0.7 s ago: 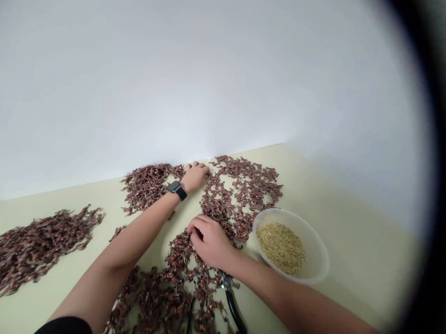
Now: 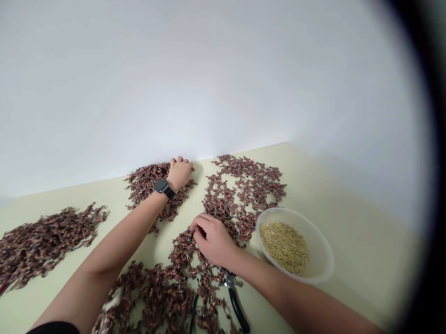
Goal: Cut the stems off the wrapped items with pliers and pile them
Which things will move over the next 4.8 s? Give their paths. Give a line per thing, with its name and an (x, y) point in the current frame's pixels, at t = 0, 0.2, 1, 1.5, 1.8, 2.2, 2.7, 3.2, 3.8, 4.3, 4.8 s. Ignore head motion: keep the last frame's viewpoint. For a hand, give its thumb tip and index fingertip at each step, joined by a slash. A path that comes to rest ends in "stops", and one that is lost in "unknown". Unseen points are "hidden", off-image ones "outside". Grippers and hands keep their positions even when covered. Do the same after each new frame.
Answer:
small bunch of reddish-brown wrapped items: (222, 159) (222, 159) (222, 159) (222, 159) (222, 159) (222, 159) (222, 159) (222, 159) (222, 159) (224, 159) (208, 156)
left hand: (189, 170)/(192, 171) (195, 174)/(200, 175) (192, 177)/(192, 178) (200, 180)/(204, 177) (199, 182)/(205, 184) (202, 173)/(203, 176) (212, 184)/(210, 180) (212, 170)/(214, 164) (212, 161)/(217, 158) (224, 161)/(226, 160) (209, 157)/(208, 163)

